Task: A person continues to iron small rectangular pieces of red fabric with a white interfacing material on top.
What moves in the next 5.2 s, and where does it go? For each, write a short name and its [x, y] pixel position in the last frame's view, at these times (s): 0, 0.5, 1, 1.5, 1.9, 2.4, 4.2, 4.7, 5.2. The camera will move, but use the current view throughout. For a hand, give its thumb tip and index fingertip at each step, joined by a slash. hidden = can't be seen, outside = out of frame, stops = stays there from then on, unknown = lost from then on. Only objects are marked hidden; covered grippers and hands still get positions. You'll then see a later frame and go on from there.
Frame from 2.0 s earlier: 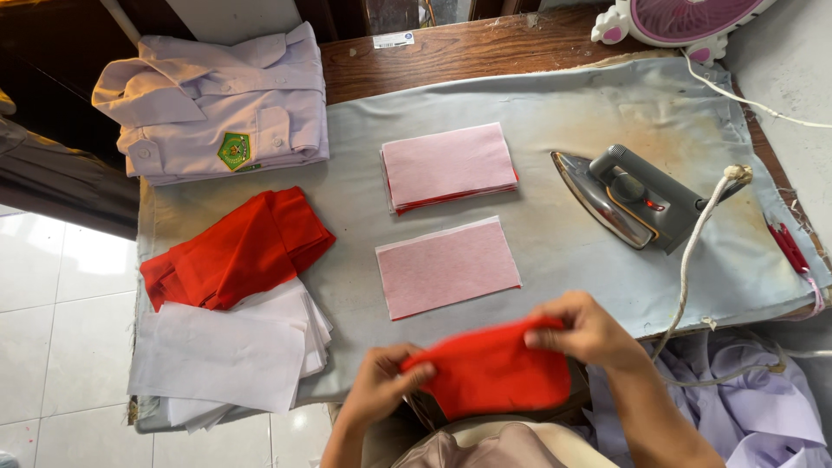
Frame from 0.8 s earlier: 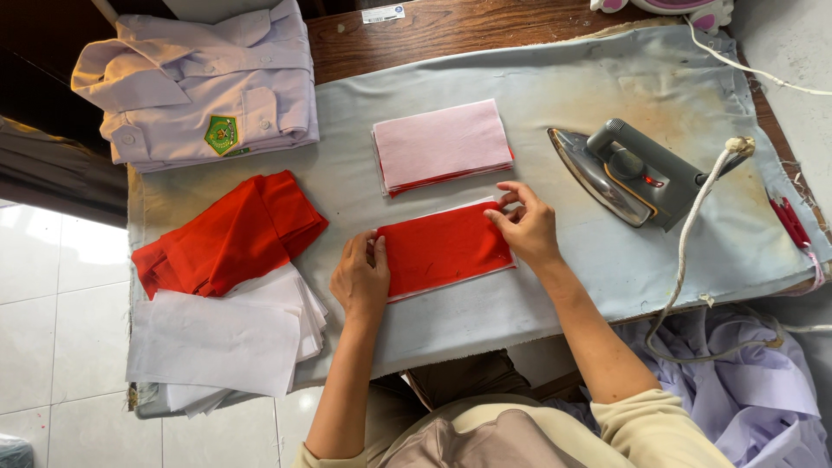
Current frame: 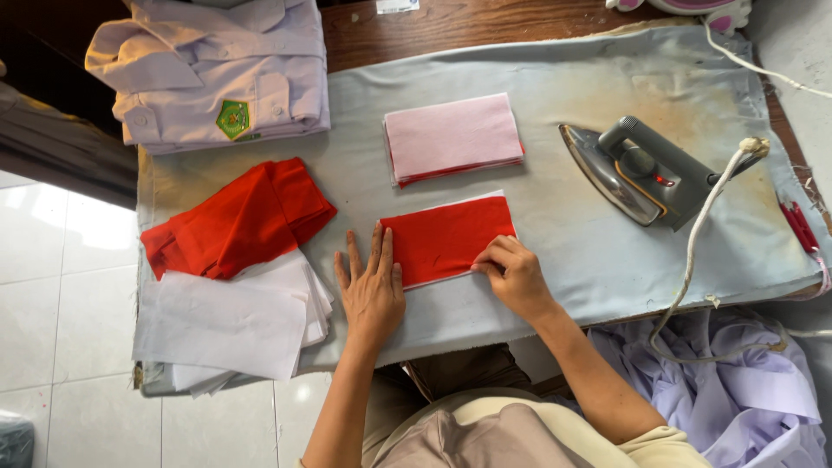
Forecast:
red fabric piece: [446, 241] [445, 233] [445, 239] [446, 240] [445, 246] [445, 245] [645, 279] [703, 239] [775, 189]
red fabric piece: [241, 221] [241, 221] [241, 221] [241, 221] [241, 221] [241, 221] [241, 221] [237, 210] [221, 219]
left hand: [394, 262]/[388, 230] [405, 271]/[400, 238] [411, 278]/[412, 264] [415, 282]/[407, 265] [404, 278]/[402, 269] [408, 266]/[402, 264] [341, 305]/[340, 292] [280, 251]/[264, 225] [205, 236]/[224, 233]
right hand: [470, 264]/[474, 264] [430, 256]/[436, 258] [485, 258]/[492, 264] [467, 264]/[476, 268] [562, 385]/[572, 393] [497, 263]/[503, 260] [708, 251]/[715, 238] unknown

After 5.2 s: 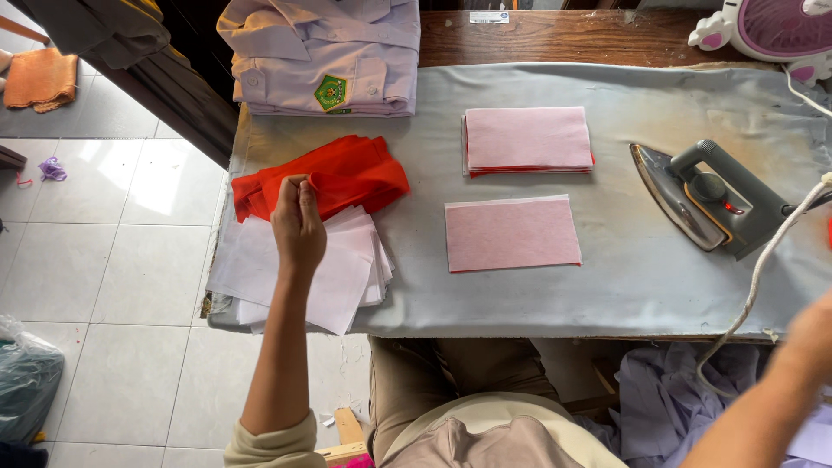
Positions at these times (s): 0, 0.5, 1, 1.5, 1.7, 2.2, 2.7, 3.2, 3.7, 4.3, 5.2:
red fabric piece: [318, 175] [498, 337] [505, 247] [510, 246] [511, 242] [510, 241] [509, 239] [501, 240] [512, 238] [511, 208] hidden
white interfacing sheet: [266, 269] [266, 269] [266, 269] [266, 269] [266, 269] [266, 269] [282, 275] [280, 269] [279, 250] [528, 249] [517, 232]
left hand: [306, 186]/[321, 187] [481, 313]/[478, 297] [465, 229]/[450, 218] [458, 217]/[453, 202] [457, 216]/[453, 203] [446, 220]/[444, 202] [349, 303]/[342, 295] [317, 293]/[310, 301] [265, 308]/[258, 300] [456, 244]/[451, 240] [461, 229]/[447, 219]
right hand: [826, 266]/[827, 281] [530, 360]/[533, 353] [554, 225]/[558, 236] [558, 213]/[564, 213] [560, 207]/[565, 208] [570, 199]/[577, 198] [602, 197]/[604, 195] [515, 264]/[524, 219] [448, 296]/[442, 247] [566, 252]/[572, 240] [561, 221]/[582, 209]

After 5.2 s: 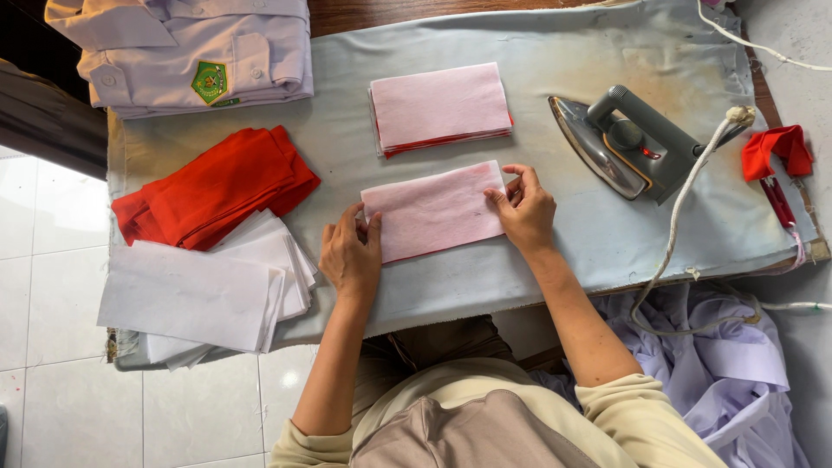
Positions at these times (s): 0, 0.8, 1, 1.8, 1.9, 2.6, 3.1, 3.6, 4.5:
white interfacing sheet: [434, 211] [427, 211] [422, 212] [415, 220] [415, 221] [413, 224] [383, 234] stops
gray electric iron: [624, 143] [624, 143] [624, 143] [624, 143] [624, 143] [623, 149] [528, 189] [476, 202] [476, 201]
left hand: [379, 215]/[362, 206] [413, 237]/[404, 200] [412, 248]/[399, 208] [411, 251]/[392, 206] [411, 251]/[392, 207] [401, 248]/[391, 211] [401, 251]/[378, 210] stops
right hand: [486, 188]/[506, 172] [437, 227]/[441, 183] [488, 212]/[496, 185] [477, 215]/[477, 210] [482, 212]/[480, 217] [595, 95]/[642, 99] [473, 158]/[521, 166] [429, 185]/[474, 177] [431, 185]/[475, 177]

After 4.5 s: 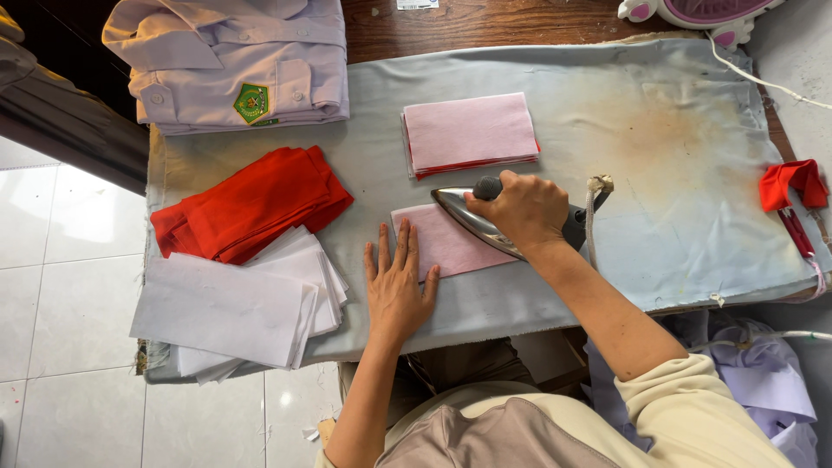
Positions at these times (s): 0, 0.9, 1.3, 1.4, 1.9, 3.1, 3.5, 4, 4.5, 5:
gray electric iron: [508, 222] [579, 234] [477, 237] [476, 236] [475, 233] [486, 250] [465, 248] [439, 236] stops
left hand: [437, 267]/[412, 228] [423, 280]/[415, 254] [420, 278]/[416, 255] [420, 277]/[415, 256] [420, 274]/[415, 255] [415, 274]/[412, 262] [409, 281]/[407, 288] [404, 279]/[397, 275] [406, 277]/[400, 276] [404, 278]/[400, 281]
right hand: [466, 205]/[508, 199] [528, 198]/[572, 209] [430, 212]/[475, 212] [429, 212]/[476, 212] [434, 213]/[477, 213] [442, 230]/[488, 230] [420, 232]/[465, 231] [390, 217]/[434, 216] stops

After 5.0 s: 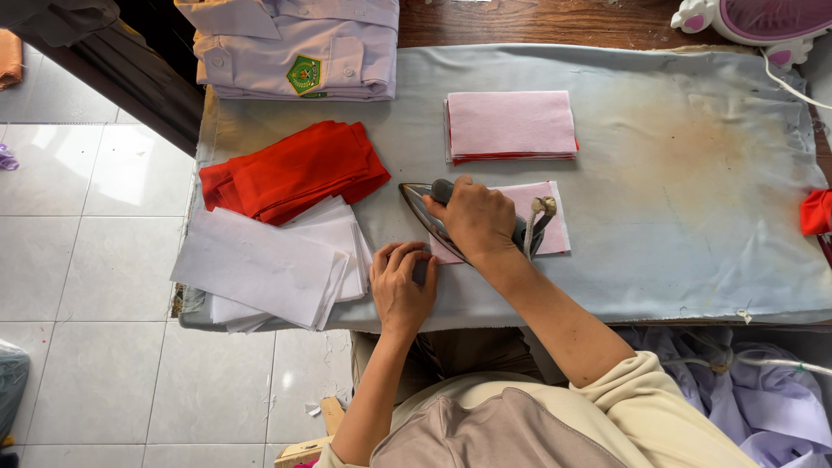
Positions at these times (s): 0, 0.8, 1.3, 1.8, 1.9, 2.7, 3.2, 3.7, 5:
red fabric piece: [293, 170] [293, 170] [298, 161] [300, 161] [299, 161] [296, 157] [295, 155] stops
gray electric iron: [468, 220] [447, 254] [446, 248] [447, 245] [447, 246] [525, 223] stops
left hand: [432, 257]/[428, 260] [313, 216]/[312, 205] [334, 184]/[330, 179] [334, 177]/[329, 181] [334, 178]/[330, 180] [323, 174]/[322, 168] [319, 168]/[318, 161] [333, 172]/[334, 164] [294, 142]/[294, 139]
right hand: [425, 200]/[465, 203] [399, 244]/[441, 238] [396, 237]/[433, 232] [396, 235]/[433, 233] [396, 236]/[432, 234] [479, 214]/[517, 205] [475, 218]/[517, 206] [476, 219]/[518, 208] [479, 227]/[517, 215]

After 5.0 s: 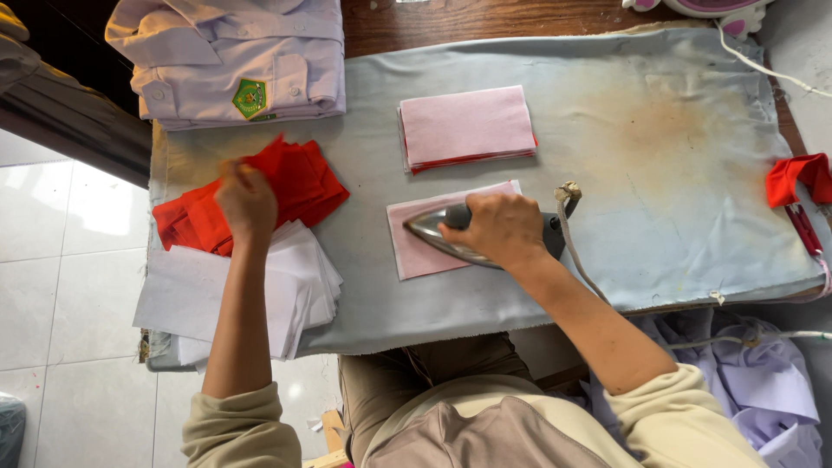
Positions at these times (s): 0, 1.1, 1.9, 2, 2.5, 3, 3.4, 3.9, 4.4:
red fabric piece: [257, 179] [513, 340] [473, 243] [470, 244] [460, 217] [458, 225] [461, 228] [455, 230] [462, 230]
gray electric iron: [485, 231] [670, 199] stops
left hand: [247, 172]/[247, 168] [443, 351]/[440, 344] [436, 255]/[431, 249] [425, 234]/[426, 248] [407, 233]/[403, 224] [410, 250]/[398, 238] [415, 256]/[397, 242] [419, 283]/[412, 255] [292, 321]/[285, 312]
right hand: [441, 240]/[479, 223] [537, 311]/[533, 318] [519, 233]/[517, 242] [515, 234]/[511, 233] [501, 187]/[505, 182] [517, 239]/[528, 200] [521, 244]/[533, 207] [459, 269]/[460, 227] [514, 263]/[518, 241]

